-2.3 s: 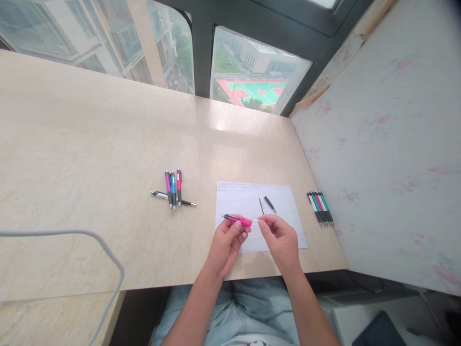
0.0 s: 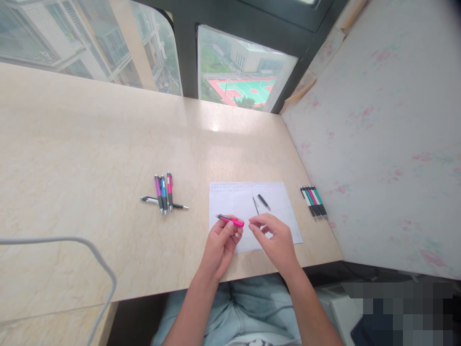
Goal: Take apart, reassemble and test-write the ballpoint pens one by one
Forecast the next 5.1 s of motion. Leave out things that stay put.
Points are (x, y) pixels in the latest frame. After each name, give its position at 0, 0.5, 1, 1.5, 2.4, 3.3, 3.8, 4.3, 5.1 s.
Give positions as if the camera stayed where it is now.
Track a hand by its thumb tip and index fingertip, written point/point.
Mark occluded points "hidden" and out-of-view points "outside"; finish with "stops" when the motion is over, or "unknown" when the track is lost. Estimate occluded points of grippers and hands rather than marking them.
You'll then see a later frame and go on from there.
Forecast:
thin ink refill: (255, 205) (255, 207) (252, 214) (266, 227) (262, 234) (262, 234) (260, 234) (256, 229) (254, 227)
right hand: (253, 225)/(249, 225) (262, 220)/(258, 215) (261, 225)/(256, 224) (278, 234)/(274, 235) (266, 235)/(264, 242) (264, 234)/(264, 244) (253, 236)/(255, 238) (260, 210)/(256, 203) (261, 208)/(254, 204)

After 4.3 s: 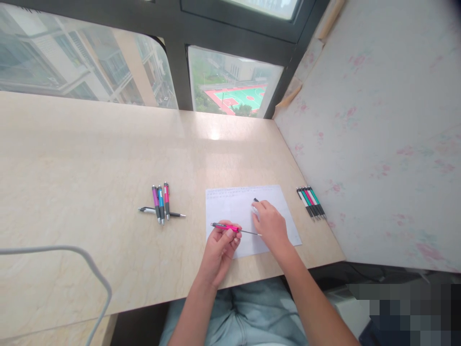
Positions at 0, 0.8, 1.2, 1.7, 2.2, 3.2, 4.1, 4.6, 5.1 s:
pink ballpoint pen: (228, 227) (226, 225) (224, 225) (224, 226) (228, 228) (220, 226) (226, 228) (233, 230) (236, 232)
thin ink refill: (249, 233) (247, 230) (247, 225) (247, 225) (247, 227) (242, 224) (249, 226) hidden hidden
black pen grip section: (256, 201) (256, 201) (256, 201) (256, 201) (256, 201) (267, 210) (272, 228) (253, 233) (256, 236)
small pen spring: (253, 209) (252, 206) (259, 226) (260, 227) (253, 230) (249, 225) (257, 228) hidden hidden
left hand: (234, 231)/(231, 226) (232, 229)/(229, 224) (231, 228)/(228, 223) (230, 227)/(227, 222) (236, 229)/(236, 226) (227, 227)/(225, 224) (233, 230)/(231, 225) (238, 232)/(236, 228) (240, 234)/(240, 231)
right hand: (256, 213)/(252, 207) (257, 212)/(251, 208) (263, 226)/(261, 223) (264, 228)/(262, 225) (255, 230)/(253, 228) (273, 216)/(271, 214) (282, 229)/(279, 224) (263, 234)/(260, 231) (267, 229)/(269, 248)

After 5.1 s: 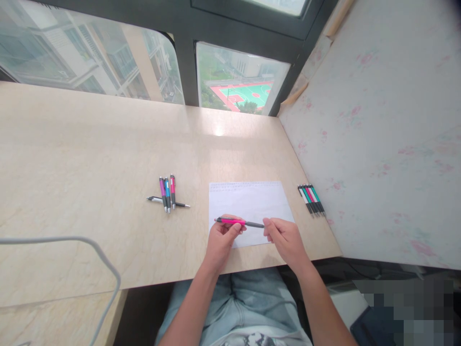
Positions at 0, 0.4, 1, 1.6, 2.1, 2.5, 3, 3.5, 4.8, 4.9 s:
pink ballpoint pen: (236, 222) (236, 223) (237, 223) (236, 221) (236, 221) (236, 221) (237, 220) (237, 221) (282, 215) (282, 215)
black pen grip section: (255, 225) (254, 223) (254, 225) (253, 222) (252, 222) (251, 221) (252, 220) (251, 223) (269, 225) (268, 223)
left hand: (240, 224)/(241, 222) (241, 224)/(241, 222) (242, 224)/(241, 222) (240, 222)/(239, 220) (240, 223)/(239, 220) (240, 222)/(239, 220) (241, 223)/(239, 219) (238, 221)/(239, 219) (224, 225)/(229, 218) (226, 225)/(231, 220)
right hand: (266, 221)/(267, 239) (265, 222)/(264, 231) (264, 221)/(265, 241) (263, 223)/(261, 224) (262, 223)/(260, 227) (261, 220)/(258, 226) (260, 219)/(258, 229) (258, 222)/(259, 237) (298, 198)/(294, 217) (299, 198)/(294, 216)

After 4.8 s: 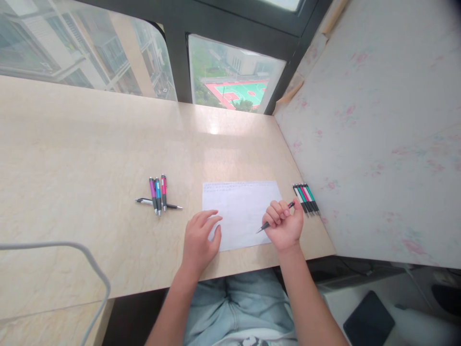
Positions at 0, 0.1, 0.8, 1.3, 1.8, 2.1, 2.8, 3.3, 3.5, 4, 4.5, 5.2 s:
pink ballpoint pen: (277, 216) (277, 216) (278, 214) (276, 215) (276, 214) (276, 215) (262, 187) (252, 190) (252, 191) (253, 189) (252, 190) (265, 185)
black pen grip section: (264, 227) (264, 225) (266, 223) (263, 221) (263, 220) (265, 220) (248, 187) (241, 189) (241, 188) (242, 189) (242, 189) (251, 184)
right hand: (294, 199)/(290, 218) (295, 199)/(289, 217) (297, 198)/(291, 215) (293, 201)/(287, 216) (293, 200)/(287, 213) (288, 198)/(282, 193) (247, 180)/(248, 187) (237, 186)/(239, 194) (237, 186)/(238, 193) (238, 185)/(240, 193) (238, 186)/(240, 194) (258, 175)/(250, 184)

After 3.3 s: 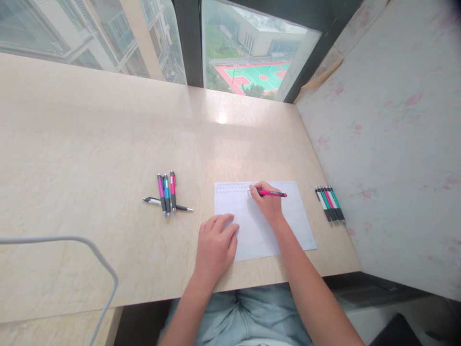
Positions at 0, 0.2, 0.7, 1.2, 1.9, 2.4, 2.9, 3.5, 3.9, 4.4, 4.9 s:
pink ballpoint pen: (270, 193) (270, 193) (271, 192) (270, 192) (287, 189) (297, 218) (311, 232) (298, 214) (297, 212) (320, 204) (320, 202)
black pen grip section: (258, 190) (257, 190) (259, 190) (259, 191) (270, 186) (286, 230) (300, 247) (297, 226) hidden hidden hidden
right hand: (253, 187)/(254, 195) (253, 187)/(254, 195) (254, 186)/(256, 195) (254, 187)/(256, 196) (280, 177)/(269, 186) (290, 209)/(291, 193) (303, 223)/(309, 206) (301, 218)/(301, 209) (296, 217)/(297, 218) (321, 210)/(320, 210) (322, 206)/(321, 207)

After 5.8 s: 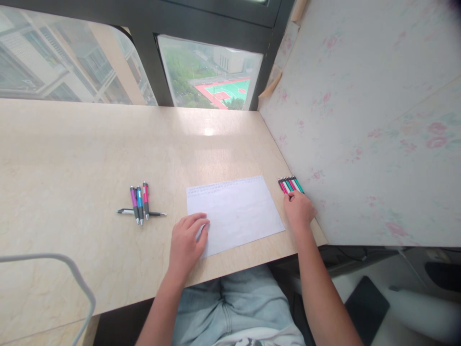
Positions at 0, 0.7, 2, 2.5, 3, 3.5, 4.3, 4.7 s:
pink ballpoint pen: (145, 200) (145, 200) (146, 203) (157, 198) (195, 214) (199, 217) (230, 230) (232, 240)
left hand: (206, 227)/(209, 224) (203, 229)/(210, 225) (150, 210)/(144, 211) (156, 206)/(157, 209) (200, 219)/(203, 216) (207, 224)/(205, 217) (224, 233)/(228, 226) (235, 249)/(239, 236)
right hand: (289, 196)/(289, 197) (266, 207)/(266, 208) (239, 222)/(238, 225) (239, 222)/(238, 224) (239, 222)/(239, 224) (240, 222)/(236, 219) (248, 217)/(234, 221) (245, 220)/(247, 242)

